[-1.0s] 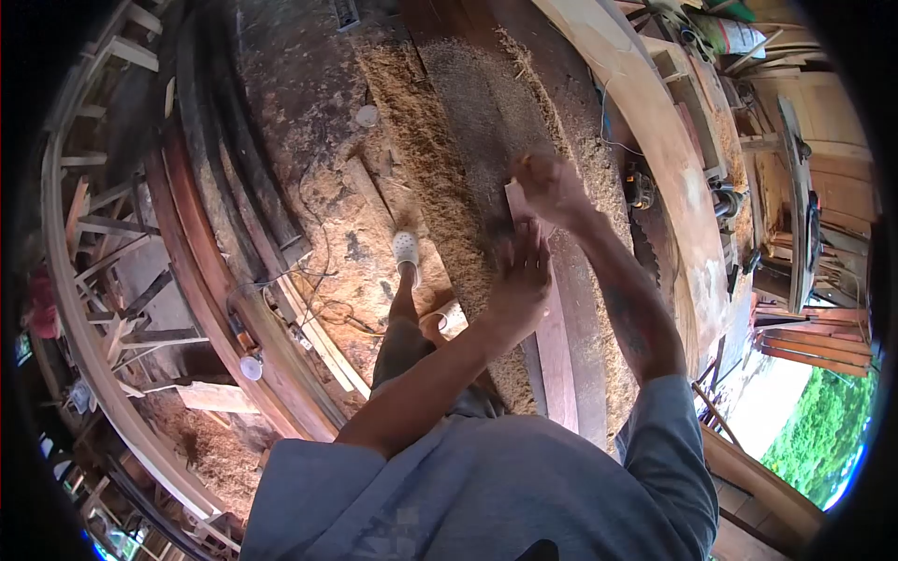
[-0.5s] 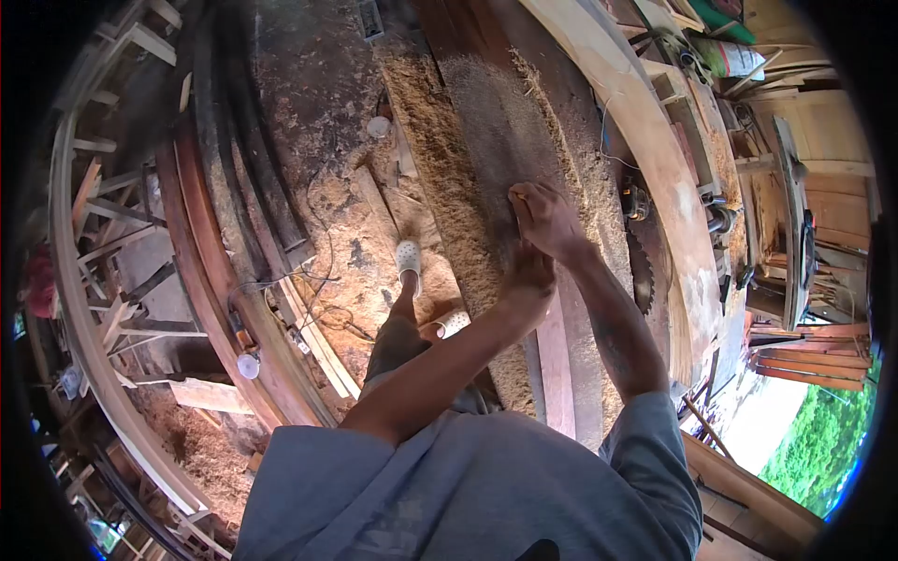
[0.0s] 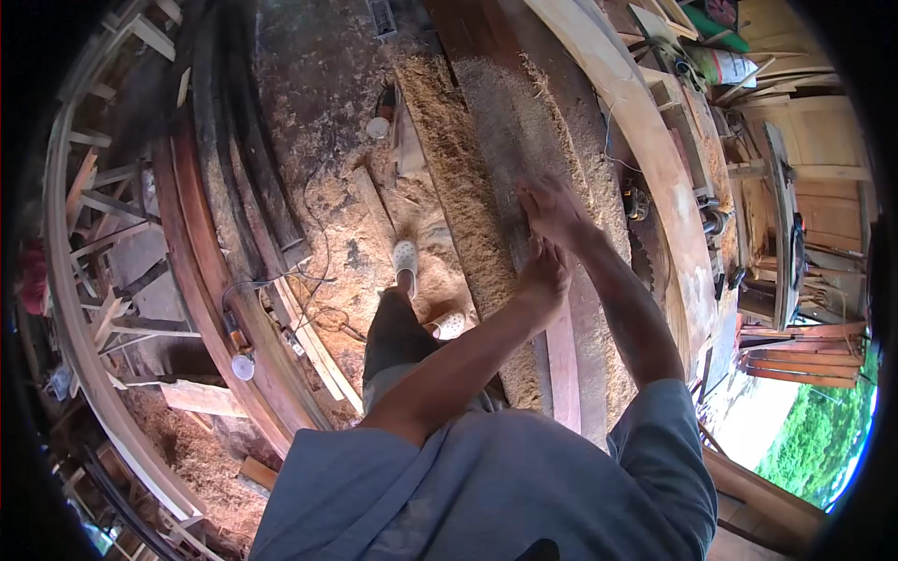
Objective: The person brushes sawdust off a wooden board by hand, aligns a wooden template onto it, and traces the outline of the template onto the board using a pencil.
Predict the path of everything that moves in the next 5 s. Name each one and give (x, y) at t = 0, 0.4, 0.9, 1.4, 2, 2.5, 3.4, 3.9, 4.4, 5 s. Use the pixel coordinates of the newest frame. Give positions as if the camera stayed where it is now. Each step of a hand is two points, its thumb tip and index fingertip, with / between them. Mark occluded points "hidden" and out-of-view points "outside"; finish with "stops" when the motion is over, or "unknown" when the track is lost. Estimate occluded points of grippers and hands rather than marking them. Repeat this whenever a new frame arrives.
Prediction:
yellow pencil: (532, 202) hidden hidden hidden hidden (542, 424) (540, 468) (538, 488) (533, 459) (542, 477)
left hand: (552, 281)/(555, 248) (559, 278)/(561, 243) (555, 280)/(557, 259) (553, 300)/(561, 266) (549, 299)/(557, 267) (550, 301)/(576, 297) (558, 320)/(566, 376) (571, 348)/(567, 387) (571, 406)/(570, 453) (571, 409)/(565, 445)
right hand: (525, 198)/(526, 196) (556, 172)/(555, 162) (493, 261)/(507, 253) (518, 235)/(531, 234) (549, 381)/(549, 379) (548, 415)/(557, 418) (558, 468)/(555, 468) (544, 484)/(544, 482) (536, 454)/(540, 458) (553, 468)/(554, 468)

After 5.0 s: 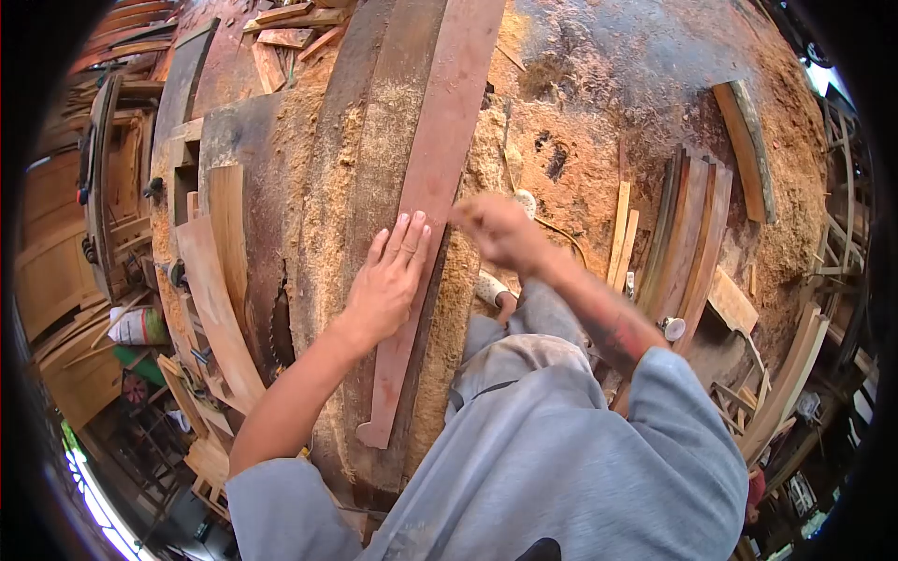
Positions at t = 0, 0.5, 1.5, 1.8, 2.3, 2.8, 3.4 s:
long reddish wooden template: (434, 171) (434, 171) (434, 171) (443, 182) (289, 197) (268, 209) (255, 190)
yellow pencil: (487, 226) (489, 168) hidden hidden hidden hidden hidden
left hand: (399, 290)/(424, 229) (399, 293)/(422, 227) (398, 297)/(421, 230) (428, 329)/(392, 304) (289, 362)/(248, 346) (273, 343)/(257, 330) (552, 301)/(542, 297)
right hand: (461, 214)/(460, 206) (480, 170)/(480, 162) (525, 126)/(523, 113) (620, 311)/(620, 312) (628, 347)/(625, 346) (654, 278)/(651, 273) (596, 98)/(594, 110)

